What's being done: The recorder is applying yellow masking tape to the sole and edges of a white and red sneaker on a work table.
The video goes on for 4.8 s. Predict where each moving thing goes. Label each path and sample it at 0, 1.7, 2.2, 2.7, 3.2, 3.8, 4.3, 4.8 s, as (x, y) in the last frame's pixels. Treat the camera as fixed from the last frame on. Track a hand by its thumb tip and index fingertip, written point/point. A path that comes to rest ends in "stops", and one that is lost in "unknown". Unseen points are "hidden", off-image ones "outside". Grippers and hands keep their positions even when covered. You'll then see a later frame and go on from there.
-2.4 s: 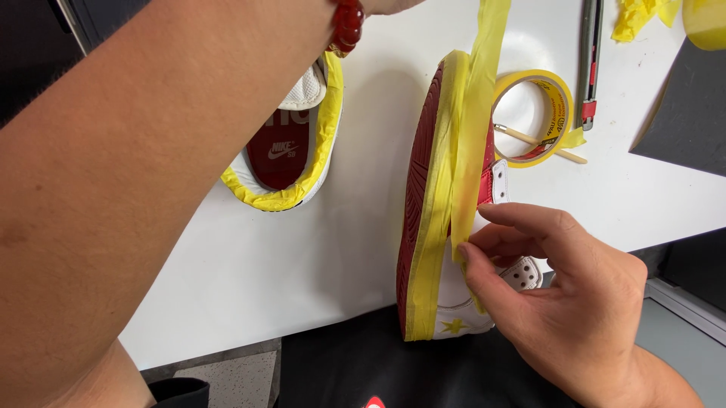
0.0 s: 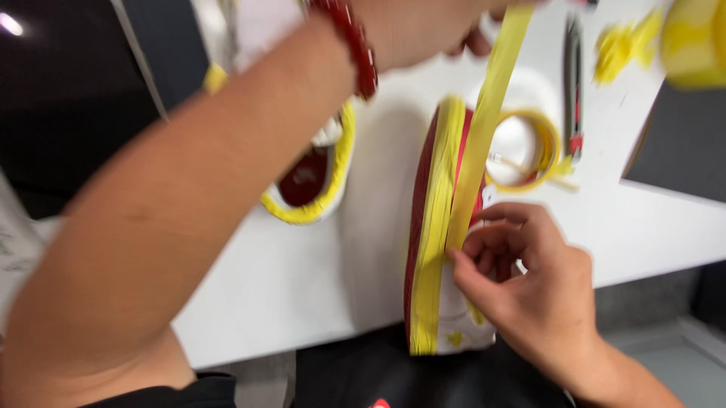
white and red sneaker with red toe: (451, 238) (446, 242) (448, 262) (437, 271) (438, 274) (457, 269) (455, 277) (457, 301)
strip of yellow masking tape: (485, 125) (477, 117) (472, 106) (464, 97) (461, 104) (451, 156) (454, 171) (484, 213)
left hand: outside/(529, 10) outside/(470, 8) outside/(458, 16) (492, 0)/(459, 11) (487, 6)/(454, 14) (492, 166)/(484, 50) (457, 285)/(433, 150) (464, 326)/(449, 196)
right hand: (457, 253)/(485, 219) (446, 248)/(465, 209) (445, 260)/(464, 206) (435, 254)/(444, 189) (422, 260)/(459, 145) (511, 175)/(511, 141) (474, 132)/(453, 97) (533, 191)/(502, 139)

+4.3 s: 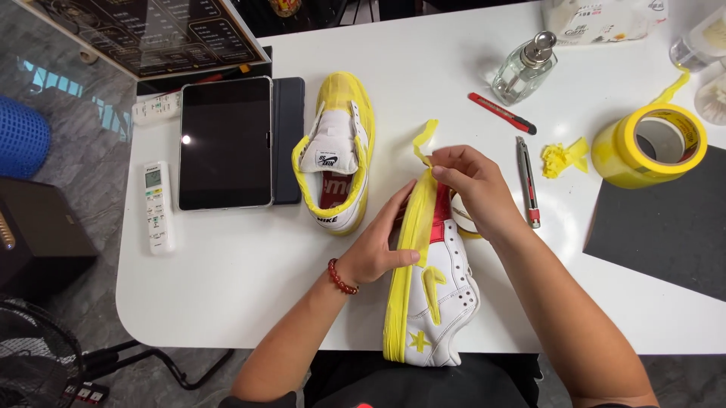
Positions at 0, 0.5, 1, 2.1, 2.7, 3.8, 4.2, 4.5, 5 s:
white and red sneaker with red toe: (429, 272) (428, 288) (366, 320) (362, 348) (361, 349) (361, 347) (362, 353) (366, 357) (364, 331)
strip of yellow masking tape: (427, 193) (440, 213) (428, 240) (445, 282) (441, 283) (440, 273) (438, 283) (439, 287) (436, 268)
left hand: (420, 257)/(414, 180) (420, 280)/(422, 207) (371, 277)/(393, 221) (384, 310)/(414, 261) (377, 315)/(410, 259) (378, 320)/(409, 264) (385, 304)/(413, 268) (389, 310)/(417, 271) (381, 288)/(410, 254)
right hand: (438, 170)/(430, 156) (472, 202)/(448, 168) (490, 237)/(490, 203) (491, 267)/(496, 264) (484, 269)/(487, 264) (475, 279)/(503, 266) (445, 302)/(437, 276) (429, 318)/(425, 306) (477, 263)/(472, 253)

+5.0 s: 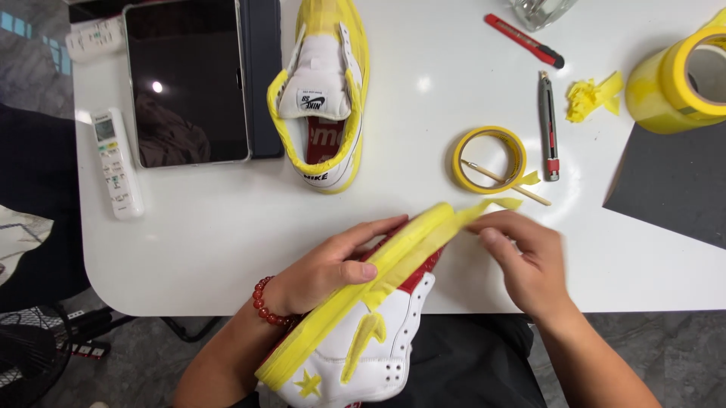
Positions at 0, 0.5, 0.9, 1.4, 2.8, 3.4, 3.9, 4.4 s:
white and red sneaker with red toe: (357, 312) (398, 285) (390, 281) (365, 262) (357, 316) (351, 299) (352, 304) (352, 309)
strip of yellow masking tape: (437, 240) (435, 204) (413, 205) (389, 190) (351, 205) (348, 200) stops
left hand: (374, 271)/(407, 225) (394, 274)/(389, 188) (375, 277)/(360, 190) (351, 287)/(339, 198) (338, 301)/(313, 227) (350, 295)/(316, 270) (328, 275)/(322, 266) (348, 296)/(322, 264)
right hand: (484, 232)/(477, 220) (456, 179)/(434, 152) (444, 152)/(452, 105) (400, 132)/(393, 81) (361, 159)/(343, 146) (368, 156)/(355, 138) (363, 153)/(353, 136) (359, 135)/(349, 124)

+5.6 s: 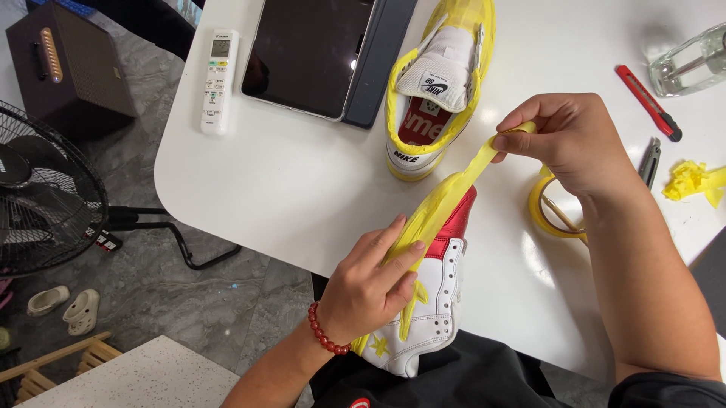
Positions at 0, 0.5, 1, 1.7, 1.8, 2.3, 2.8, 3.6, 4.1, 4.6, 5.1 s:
white and red sneaker with red toe: (420, 278) (419, 280) (421, 278) (422, 278) (423, 278) (422, 279) (423, 276) (411, 274) (429, 310) (441, 303) (453, 314)
strip of yellow masking tape: (463, 185) (468, 187) (474, 191) (471, 188) (473, 186) (473, 188) (466, 184) (450, 184) (479, 203) (481, 201) (502, 230)
left hand: (413, 274)/(420, 245) (415, 277)/(424, 240) (415, 276)/(423, 241) (417, 277)/(420, 246) (418, 278)/(421, 245) (433, 298)/(426, 234) (428, 281)/(437, 210) (434, 207)/(459, 169) (460, 250)/(490, 191) (465, 243)/(497, 195) (476, 246)/(518, 201)
right hand: (501, 143)/(501, 134) (510, 146)/(512, 136) (523, 149)/(524, 142) (508, 151)/(509, 145) (507, 153)/(508, 146) (512, 153)/(511, 148) (490, 154)/(488, 155) (485, 147)/(482, 146) (564, 146)/(554, 146) (566, 148)/(522, 151) (546, 226)/(537, 205)

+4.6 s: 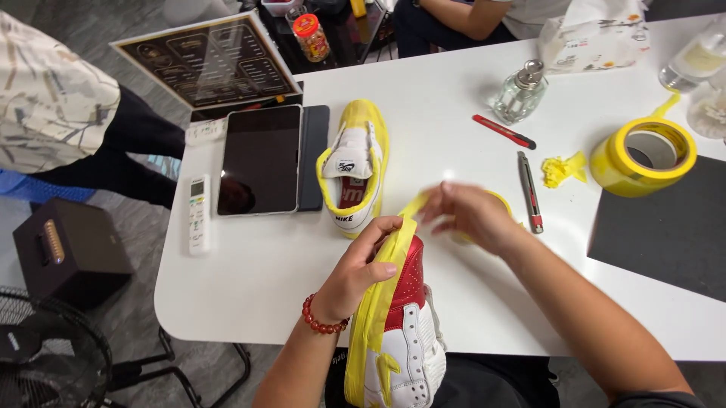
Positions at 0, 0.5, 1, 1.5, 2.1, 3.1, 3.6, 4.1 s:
white and red sneaker with red toe: (395, 323) (399, 324) (392, 328) (402, 313) (407, 318) (401, 335) (400, 339) (405, 337)
strip of yellow masking tape: (403, 238) (411, 250) (413, 251) (420, 265) (415, 263) (409, 274) (414, 284) (415, 279)
left hand: (392, 268)/(408, 229) (393, 266)/(417, 228) (389, 277)/(412, 223) (387, 275)/(397, 231) (394, 311)/(396, 239) (388, 312)/(385, 264) (394, 329)/(389, 277) (392, 334)/(393, 285)
right hand: (446, 184)/(424, 196) (447, 239)/(440, 227) (432, 255)/(425, 244) (429, 262)/(428, 249) (422, 256)/(421, 243) (414, 274)/(413, 264) (419, 286)/(421, 277) (418, 282)/(418, 282)

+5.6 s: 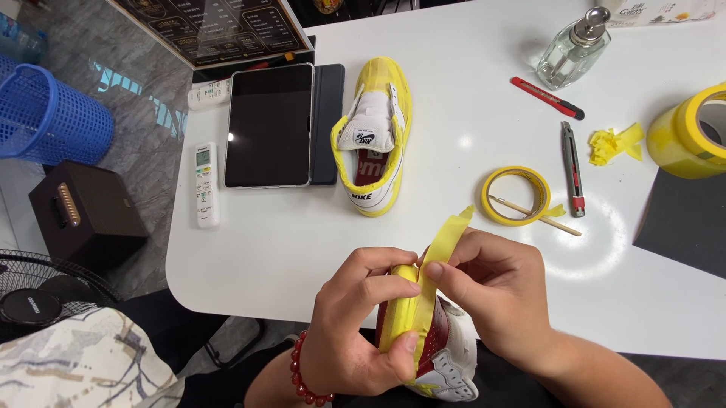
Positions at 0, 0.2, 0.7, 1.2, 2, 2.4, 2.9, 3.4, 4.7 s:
white and red sneaker with red toe: (427, 337) (426, 336) (411, 335) (441, 296) (439, 296) (438, 295) (438, 292) (438, 293) (432, 284)
strip of yellow masking tape: (433, 270) (430, 270) (431, 277) (443, 308) (449, 343) (445, 349) (448, 353) (443, 358) (422, 353)
left hand: (409, 331)/(410, 283) (404, 336)/(410, 289) (429, 370)/(391, 312) outside/(409, 383) outside outside outside outside (425, 368)/(397, 317)
right hand: (436, 268)/(441, 275) (431, 271)/(441, 279) (434, 292)/(433, 301) (440, 349)/(449, 345) (445, 382)/(454, 372) (452, 368)/(460, 364) (455, 350)/(467, 334) (447, 345)/(457, 331) (435, 336)/(434, 303)

